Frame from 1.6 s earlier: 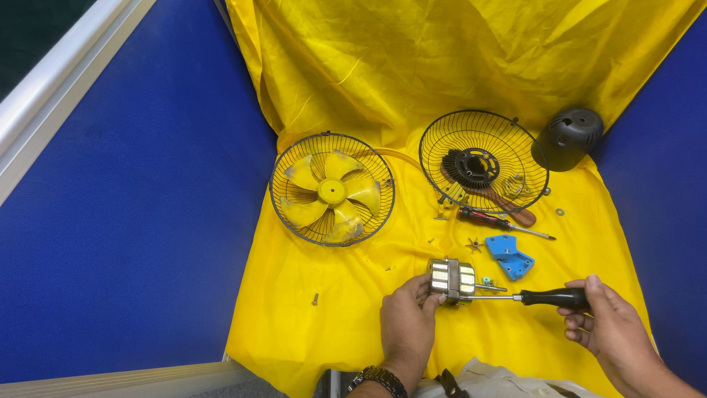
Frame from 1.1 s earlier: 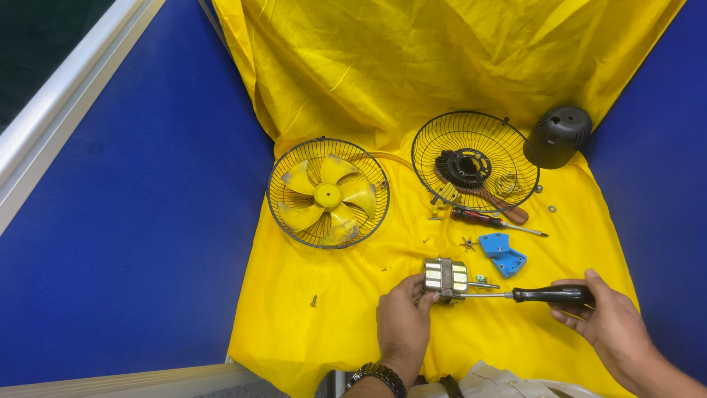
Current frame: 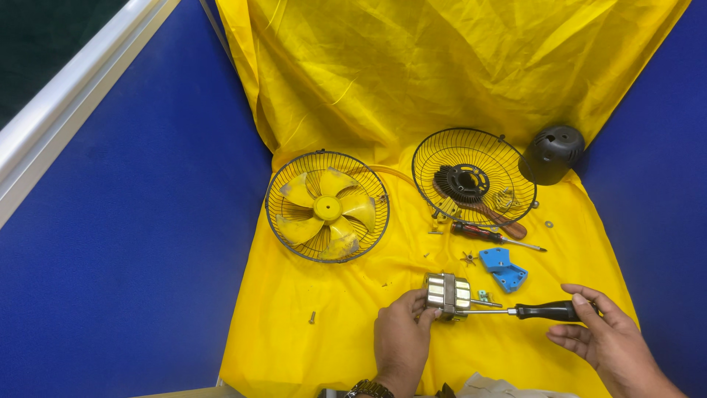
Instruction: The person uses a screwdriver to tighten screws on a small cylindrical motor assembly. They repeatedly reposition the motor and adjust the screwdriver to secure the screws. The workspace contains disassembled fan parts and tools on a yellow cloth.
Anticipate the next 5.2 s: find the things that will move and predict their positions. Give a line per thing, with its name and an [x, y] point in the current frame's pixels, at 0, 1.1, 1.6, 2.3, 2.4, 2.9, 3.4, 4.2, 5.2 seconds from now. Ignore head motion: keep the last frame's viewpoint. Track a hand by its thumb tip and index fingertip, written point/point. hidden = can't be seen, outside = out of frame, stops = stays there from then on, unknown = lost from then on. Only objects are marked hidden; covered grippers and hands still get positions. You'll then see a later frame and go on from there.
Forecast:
black-handled screwdriver: [523, 312] [523, 318] [522, 317] [523, 317] [524, 317] [525, 323] [526, 326] [523, 327] [519, 320]
right hand: [582, 302]/[564, 296] [588, 304]/[559, 306] [588, 306]/[566, 304] [584, 305]/[566, 300] [587, 304]/[560, 299] [594, 319]/[569, 308] [597, 323]/[572, 310] [599, 326]/[567, 316] [588, 312]/[564, 307]

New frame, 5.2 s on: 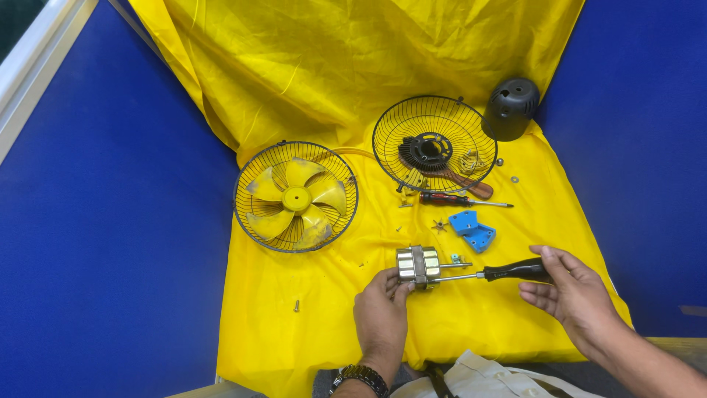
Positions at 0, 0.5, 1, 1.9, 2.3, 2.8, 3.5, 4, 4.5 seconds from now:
right hand: [550, 254]/[531, 254] [547, 245]/[524, 248] [549, 241]/[525, 236] [544, 234]/[523, 228] [550, 243]/[527, 240] [546, 247]/[529, 237] [545, 240]/[523, 240] [549, 244]/[525, 250] [546, 250]/[526, 243]

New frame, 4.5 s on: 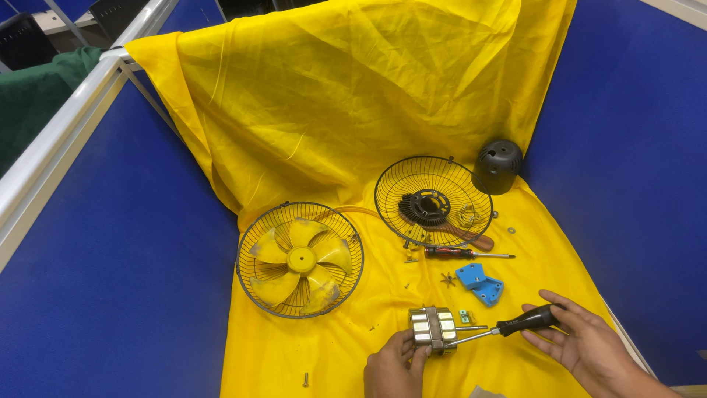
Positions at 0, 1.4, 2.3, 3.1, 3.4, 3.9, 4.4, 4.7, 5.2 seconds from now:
right hand: [560, 303]/[538, 297] [553, 306]/[537, 299] [561, 314]/[545, 309] [563, 312]/[541, 311] [563, 322]/[547, 308] [561, 319]/[546, 313] [555, 314]/[546, 330] [565, 312]/[543, 317] [556, 317]/[540, 313]

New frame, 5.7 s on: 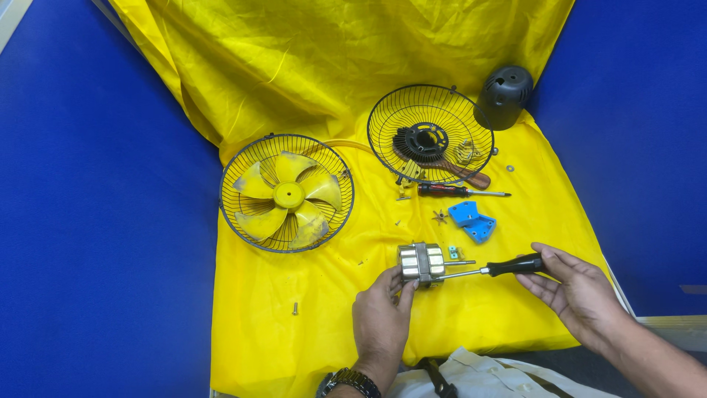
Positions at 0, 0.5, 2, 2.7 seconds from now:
silver cylindrical fan motor: [421, 263] [423, 264] [441, 250] [424, 242]
black-handled screwdriver: [494, 269] [514, 269] [574, 252] [537, 256]
left hand: [414, 283]/[401, 272] [421, 290]/[395, 266] [452, 246]/[422, 239] [438, 286]/[402, 216]
right hand: [550, 252]/[532, 251] [571, 251]/[552, 266] [615, 269]/[590, 269] [547, 276]/[538, 281]

